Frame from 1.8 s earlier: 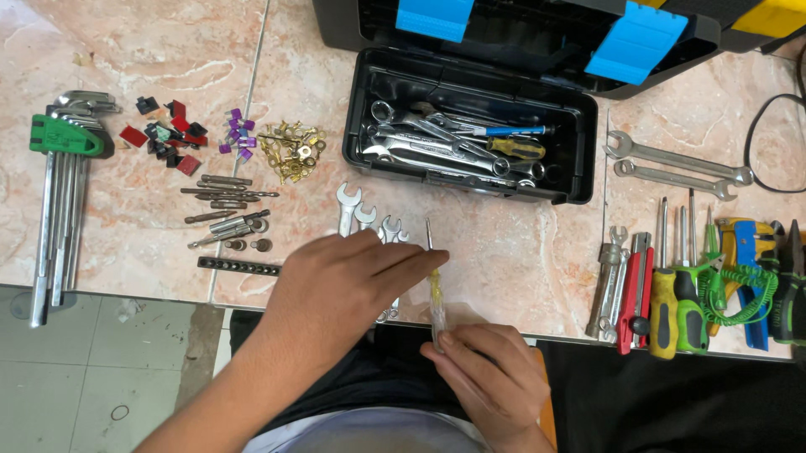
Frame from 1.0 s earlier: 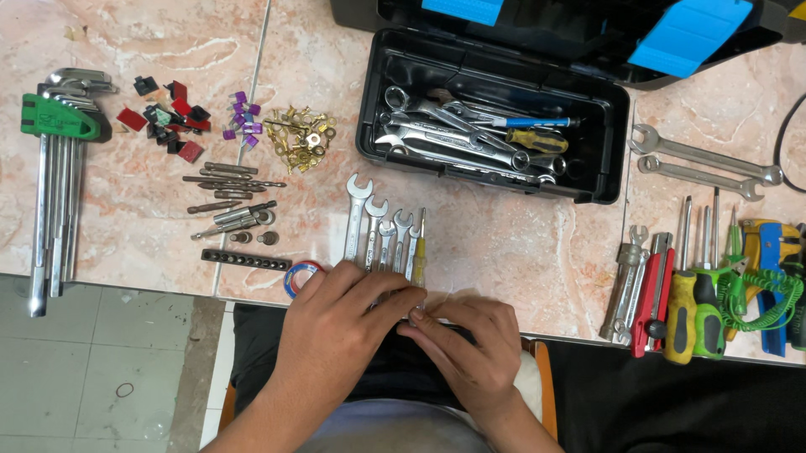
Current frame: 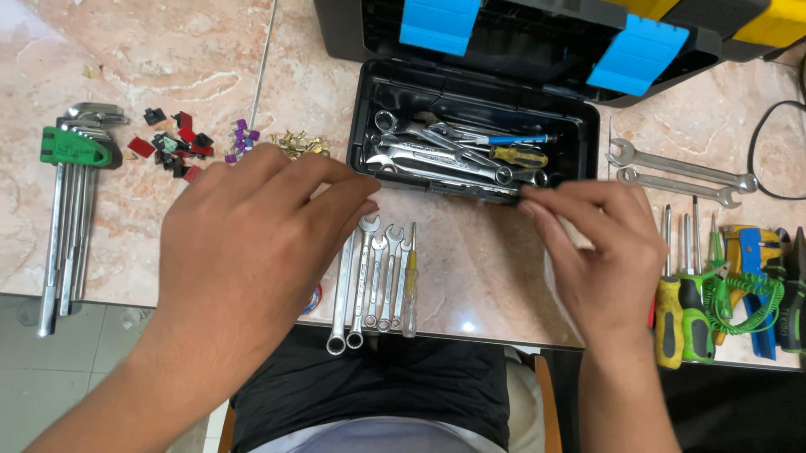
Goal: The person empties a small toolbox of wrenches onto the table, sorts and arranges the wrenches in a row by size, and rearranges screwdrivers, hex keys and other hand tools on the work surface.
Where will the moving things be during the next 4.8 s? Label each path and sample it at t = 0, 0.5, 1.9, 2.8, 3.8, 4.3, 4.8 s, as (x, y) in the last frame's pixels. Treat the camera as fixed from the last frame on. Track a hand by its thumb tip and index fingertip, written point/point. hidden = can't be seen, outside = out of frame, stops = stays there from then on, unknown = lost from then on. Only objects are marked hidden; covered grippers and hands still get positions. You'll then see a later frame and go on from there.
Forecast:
small combination wrench: hidden (442, 167) (464, 279) (428, 278) stops
left hand: (352, 221)/(354, 202) (367, 131)/(375, 115) (458, 216)/(446, 221) (431, 242)/(418, 237) (437, 242)/(430, 236) (376, 137)/(375, 123) (372, 133)/(376, 128)
right hand: (530, 211)/(536, 192) (467, 164)/(473, 150) (486, 345)/(492, 324) (420, 338)/(434, 321) (445, 334)/(456, 317) (519, 162)/(520, 147) (509, 180)/(498, 176)

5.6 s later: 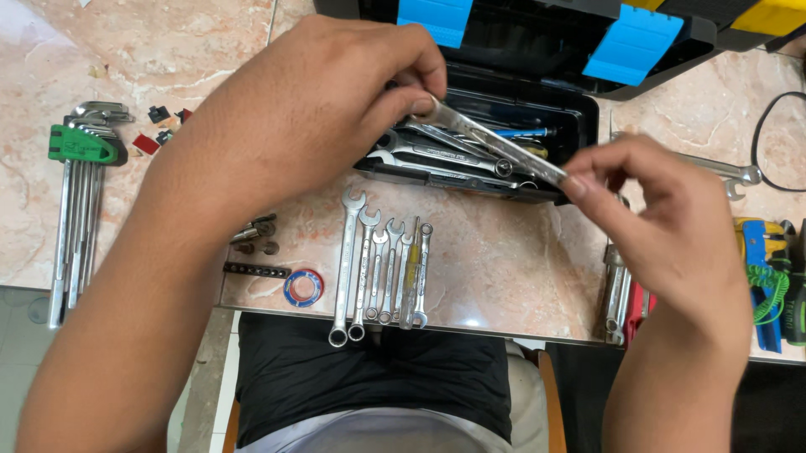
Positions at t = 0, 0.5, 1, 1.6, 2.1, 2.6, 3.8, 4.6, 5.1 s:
medium double ring wrench: (497, 143) (449, 304) (440, 286) (434, 283) stops
left hand: (420, 101)/(417, 88) (451, 215)/(447, 210) (425, 236)/(436, 215) (415, 227)/(421, 222) (409, 229)/(422, 220) (426, 229)/(436, 219) (368, 133)/(367, 127) (374, 130)/(373, 125) (384, 126)/(381, 121)
right hand: (577, 191)/(575, 175) (456, 378)/(464, 355) (442, 360)/(445, 348) (436, 351)/(438, 341) (428, 349)/(433, 334) (457, 342)/(462, 329) (487, 170)/(481, 162) (487, 161)/(489, 147) (489, 156)/(481, 128)

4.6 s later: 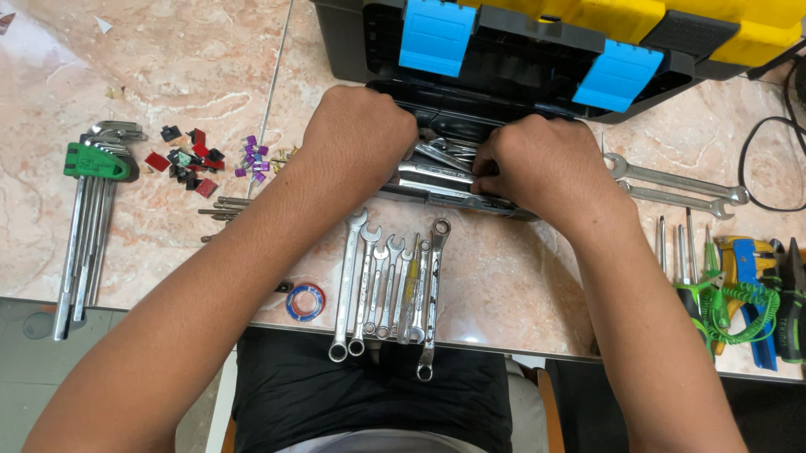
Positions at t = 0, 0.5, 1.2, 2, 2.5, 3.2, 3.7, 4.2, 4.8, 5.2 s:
medium combination wrench: (441, 174) (448, 167) (519, 184) (457, 341) (462, 311) (454, 306) (448, 306) stops
left hand: (379, 157)/(378, 152) (389, 153)/(385, 149) (445, 141)/(436, 140) (452, 283)/(448, 258) (469, 280)/(463, 235) (461, 327)/(460, 288) (454, 330)/(456, 297) (445, 332)/(452, 302) (396, 251)/(392, 238) (412, 157)/(412, 151)
right hand: (486, 187)/(487, 175) (488, 183)/(480, 157) (567, 209)/(569, 183) (447, 434)/(463, 384) (450, 391)/(466, 366) (447, 389)/(459, 366) (438, 388)/(448, 361) (436, 385)/(446, 358) (562, 346)/(554, 324) (528, 183)/(529, 166)

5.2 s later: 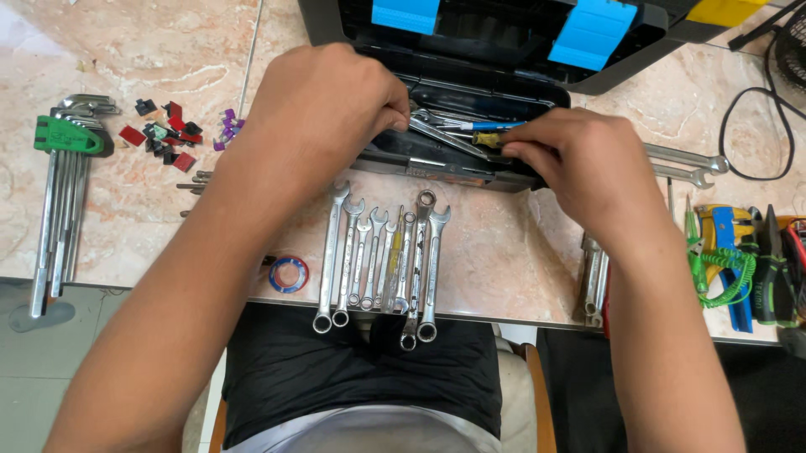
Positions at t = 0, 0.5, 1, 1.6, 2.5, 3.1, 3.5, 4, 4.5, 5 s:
large combination wrench: (426, 162) (429, 164) (431, 161) (442, 126) (445, 312) (497, 316) (498, 308) (506, 318) (579, 285) (571, 269)
left hand: (389, 126)/(389, 120) (377, 140)/(376, 146) (379, 134)/(380, 138) (380, 119)/(387, 109) (345, 291)/(351, 265) (415, 338)/(410, 274) (416, 293)/(433, 245) (462, 273)/(516, 219) (525, 307)/(568, 253) (548, 331)/(571, 286)
right hand: (506, 149)/(507, 132) (472, 168)/(466, 161) (486, 170)/(482, 164) (501, 147)/(496, 134) (548, 336)/(535, 310) (602, 328)/(605, 308) (559, 354)/(576, 329) (489, 401)/(515, 369) (558, 362)/(574, 363) (549, 344)/(569, 340)

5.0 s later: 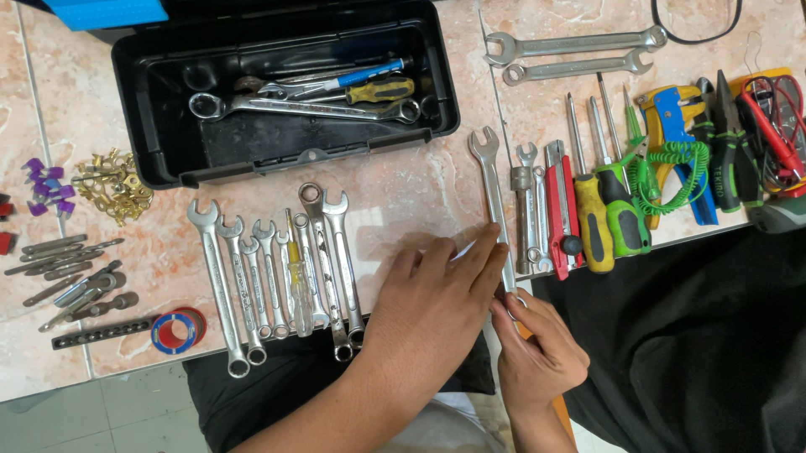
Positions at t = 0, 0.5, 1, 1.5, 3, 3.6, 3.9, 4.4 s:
large combination wrench: (497, 218) (499, 201) (499, 191) (507, 198) stops
large offset ring wrench: (306, 109) (306, 109) (306, 109) (306, 109) (306, 109) (306, 109) (306, 109) (288, 96)
black toolbox lid with blue latches: (264, 5) (264, 5) (264, 5) (264, 5) outside outside outside outside
left hand: (477, 300)/(493, 244) (473, 285)/(489, 222) (461, 275)/(488, 215) (250, 256)/(233, 193) (146, 78)/outside (173, 79)/outside (174, 131)/outside (136, 267)/outside
right hand: (494, 302)/(511, 294) (507, 292)/(518, 274) (506, 287)/(515, 272) (501, 261)/(511, 223) (393, 171)/(386, 122) (391, 174)/(381, 126) (367, 105)/(370, 88) (340, 118)/(344, 100)

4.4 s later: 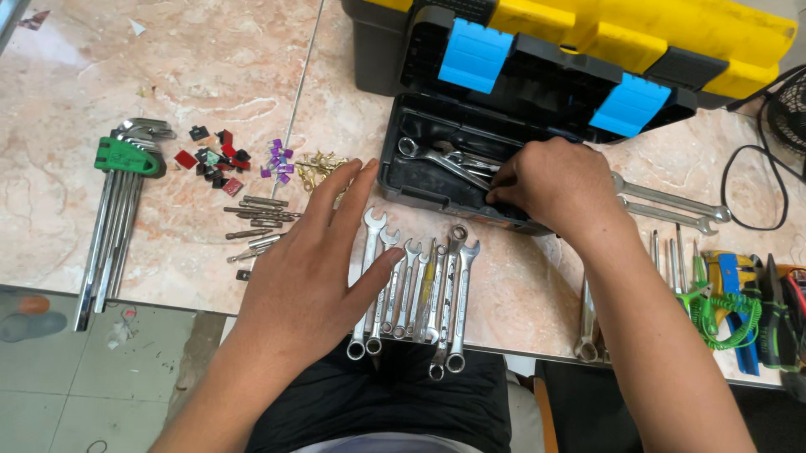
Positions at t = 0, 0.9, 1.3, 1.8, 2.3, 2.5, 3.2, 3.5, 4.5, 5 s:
large offset ring wrench: (466, 175) (481, 207) (509, 300) (528, 383) (643, 320) (633, 307) (604, 301) stops
left hand: (396, 255)/(366, 159) (401, 206)/(396, 163) (407, 256)/(416, 236) (499, 289)/(534, 280) (640, 243)/(653, 235) (596, 217)/(610, 218) (582, 236)/(603, 217) (582, 222)/(601, 211) stops
right hand: (496, 200)/(500, 189) (548, 242)/(544, 222) (566, 356)/(552, 330) outside/(513, 433) (549, 416)/(595, 400) (564, 392)/(607, 378) (560, 381)/(595, 364) (564, 380)/(599, 363) stops

